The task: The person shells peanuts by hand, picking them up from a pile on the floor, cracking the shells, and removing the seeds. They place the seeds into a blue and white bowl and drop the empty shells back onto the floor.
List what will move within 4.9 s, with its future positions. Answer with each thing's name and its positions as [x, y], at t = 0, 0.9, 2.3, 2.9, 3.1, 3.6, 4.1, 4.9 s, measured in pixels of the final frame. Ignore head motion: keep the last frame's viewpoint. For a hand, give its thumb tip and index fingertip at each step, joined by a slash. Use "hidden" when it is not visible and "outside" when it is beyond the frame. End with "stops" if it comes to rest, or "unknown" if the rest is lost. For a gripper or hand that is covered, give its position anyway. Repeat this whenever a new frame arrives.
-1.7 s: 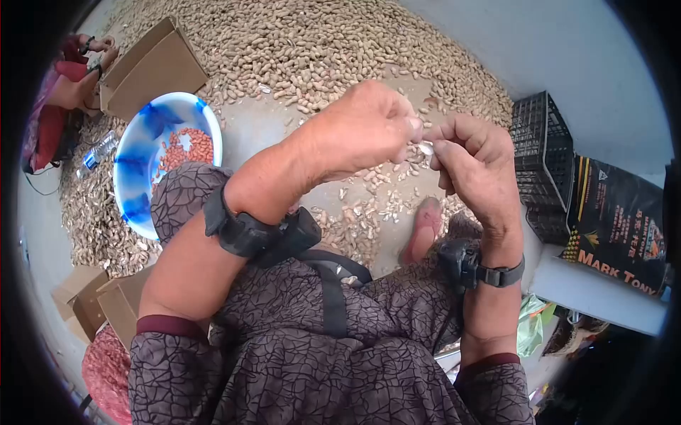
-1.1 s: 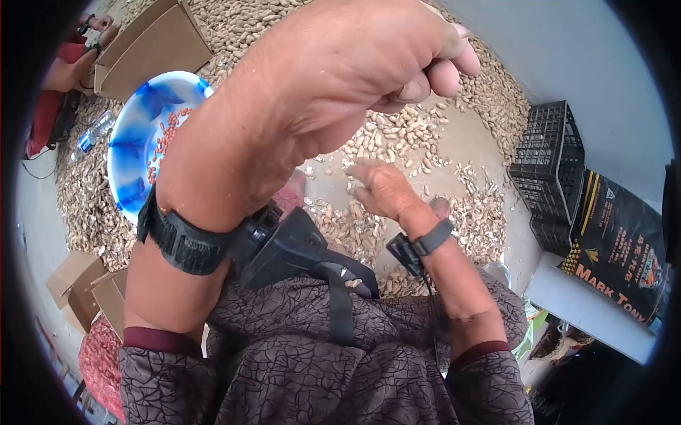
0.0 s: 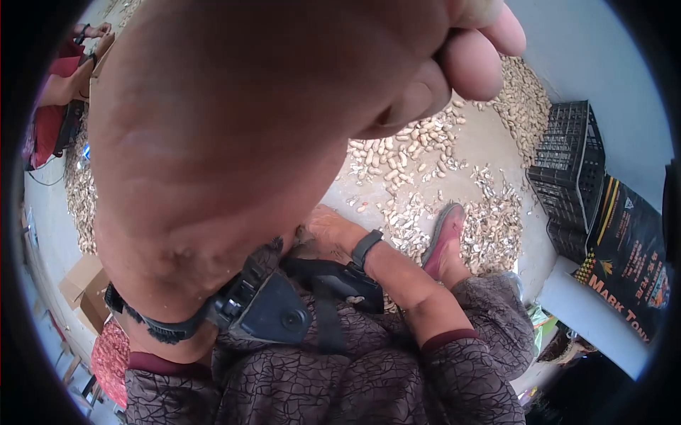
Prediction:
peanut pod: hidden hidden hidden [456, 120] [498, 123] [549, 153] [575, 197] [592, 194]
left hand: [499, 11]/[516, 65] outside/[451, 41] [450, 5]/[447, 66] [454, 68]/[459, 75] [501, 116]/[501, 110] [570, 148]/[568, 143] [577, 203]/[583, 195] [579, 240]/[586, 204]
right hand: [309, 241]/[306, 237] [398, 183]/[402, 178] [380, 171]/[386, 167] [455, 132]/[458, 139] [497, 141]/[496, 147] [564, 193]/[545, 164] [576, 207]/[553, 171] [597, 199]/[570, 176]

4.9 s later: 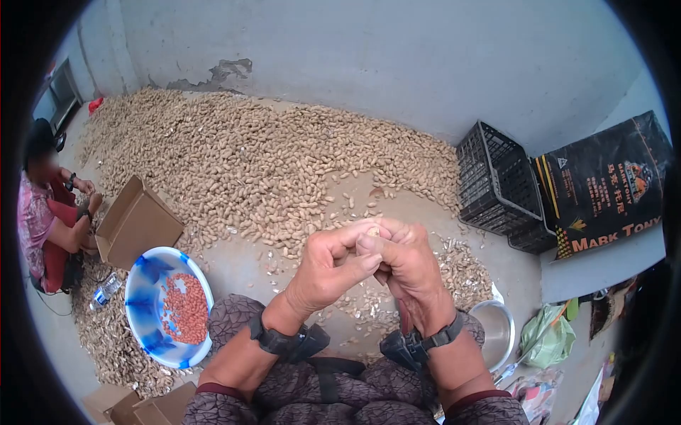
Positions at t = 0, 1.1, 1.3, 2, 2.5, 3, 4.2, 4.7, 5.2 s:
peanut pod: [372, 232] hidden hidden [348, 236] [361, 248] hidden hidden hidden hidden
peanut pod: hidden hidden hidden hidden hidden hidden [356, 247] [355, 240] [356, 232]
left hand: [375, 260]/[385, 236] [343, 223]/[360, 213] [333, 218]/[349, 211] [341, 225]/[355, 236] [353, 232]/[368, 247] [399, 308]/[400, 315] [349, 244]/[356, 246] [358, 249]/[370, 236] [354, 248]/[363, 228]
right hand: [363, 235]/[351, 234] [353, 213]/[351, 223] [344, 219]/[343, 225] [347, 243]/[351, 251] [377, 242]/[382, 254] [411, 257]/[407, 270] [366, 247]/[363, 231] [350, 253]/[346, 239] [365, 227]/[358, 238]

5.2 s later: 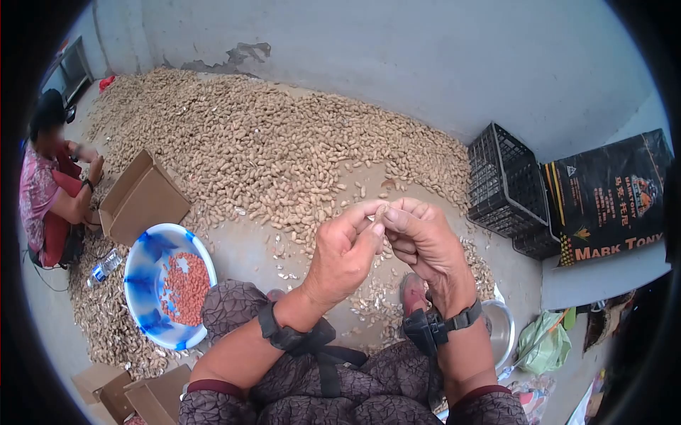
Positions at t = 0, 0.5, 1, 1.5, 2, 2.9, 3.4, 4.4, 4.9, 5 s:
peanut pod: [381, 212] [371, 214] [363, 215] [372, 220] [380, 227] [383, 235] [383, 247] stops
left hand: [378, 229]/[387, 210] [367, 217]/[383, 203] [352, 209]/[370, 203] [358, 206]/[374, 209] [368, 213]/[379, 225] [377, 231]/[385, 249] [376, 234]/[395, 232] [377, 235]/[390, 239] [377, 241]/[382, 246] [378, 241]/[385, 247]
right hand: [393, 207]/[383, 219] [381, 205]/[377, 217] [373, 215]/[367, 221] [377, 218]/[375, 221] [389, 220]/[386, 215] [389, 234]/[377, 231] [388, 232]/[377, 231] [394, 233]/[387, 231] [393, 234]/[387, 233] [400, 232]/[395, 231]

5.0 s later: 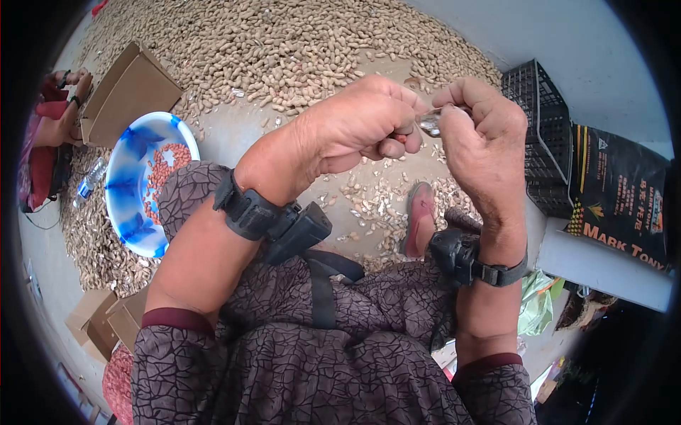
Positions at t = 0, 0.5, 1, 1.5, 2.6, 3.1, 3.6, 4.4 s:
peanut pod: hidden hidden [426, 102] [425, 87] [430, 81] [434, 58] [401, 61] [424, 68]
left hand: [420, 119]/[428, 129] [434, 139]/[449, 143] [416, 99]/[426, 98] [419, 90]/[427, 94] [411, 64]/[447, 96] [410, 50]/[440, 67] [403, 65]/[421, 61] [409, 61]/[418, 67]
right hand: [455, 112]/[446, 111] [473, 87]/[428, 126] [445, 99]/[432, 94] [437, 108]/[440, 106] [431, 84]/[402, 73] [423, 59]/[398, 57] [417, 61]/[409, 74] [432, 74]/[429, 80]

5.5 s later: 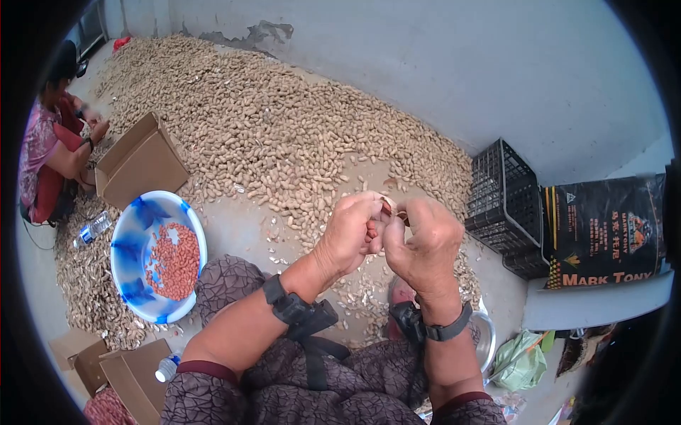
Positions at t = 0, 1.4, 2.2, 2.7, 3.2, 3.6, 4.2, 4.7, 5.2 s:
peanut pod: [388, 206] [401, 214] [429, 211] [394, 236] [385, 236] hidden hidden hidden hidden
handful of red peanut seeds: [371, 228] hidden hidden [363, 255] [350, 245] [338, 236] [298, 195] [313, 199] [337, 218]
left hand: [378, 202]/[390, 211] [389, 204]/[392, 205] [380, 188]/[383, 196] [387, 222]/[386, 254] [369, 229]/[382, 242] [358, 214]/[364, 240] [306, 169]/[325, 188] [318, 164]/[336, 186] [344, 187]/[355, 206]
right hand: [403, 221]/[408, 220] [402, 218]/[400, 211] [419, 209]/[409, 209] [387, 245]/[395, 244] [392, 235]/[402, 243] [361, 256]/[364, 249] [334, 283]/[344, 280] [341, 286]/[346, 287] [366, 241]/[363, 242]

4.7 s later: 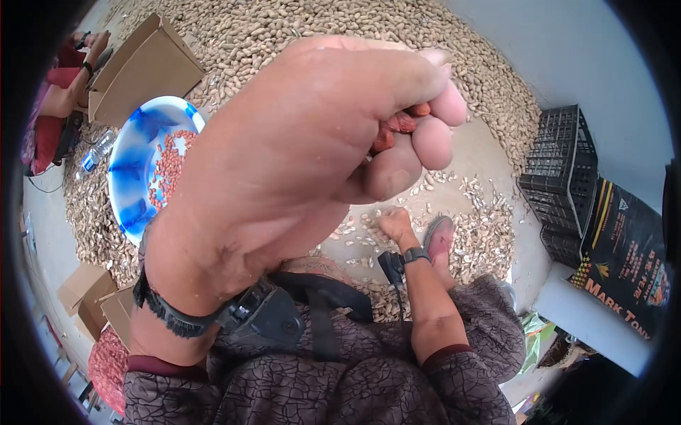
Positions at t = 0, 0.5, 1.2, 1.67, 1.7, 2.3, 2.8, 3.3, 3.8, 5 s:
peanut pod: hidden [437, 187] [496, 198] [502, 217] [502, 217] [502, 218] [508, 229] [502, 202] [500, 175] [522, 200]
handful of red peanut seeds: [397, 124] [418, 159] hidden hidden hidden hidden hidden hidden hidden hidden
left hand: [423, 50]/[456, 108] [443, 108]/[454, 146] [498, 196]/[481, 193] [512, 204]/[500, 204] [512, 204]/[500, 205] [509, 201]/[493, 210] [514, 209]/[502, 223] [496, 167]/[508, 177] [495, 153]/[492, 157] [485, 162]/[493, 162]
right hand: [375, 218]/[380, 218] [438, 191]/[433, 191] [491, 218]/[488, 214] [503, 224]/[498, 223] [504, 224]/[499, 224] [494, 226]/[493, 231] [511, 230]/[507, 233] [517, 210]/[508, 212] [495, 183]/[501, 183] [540, 202]/[521, 179]

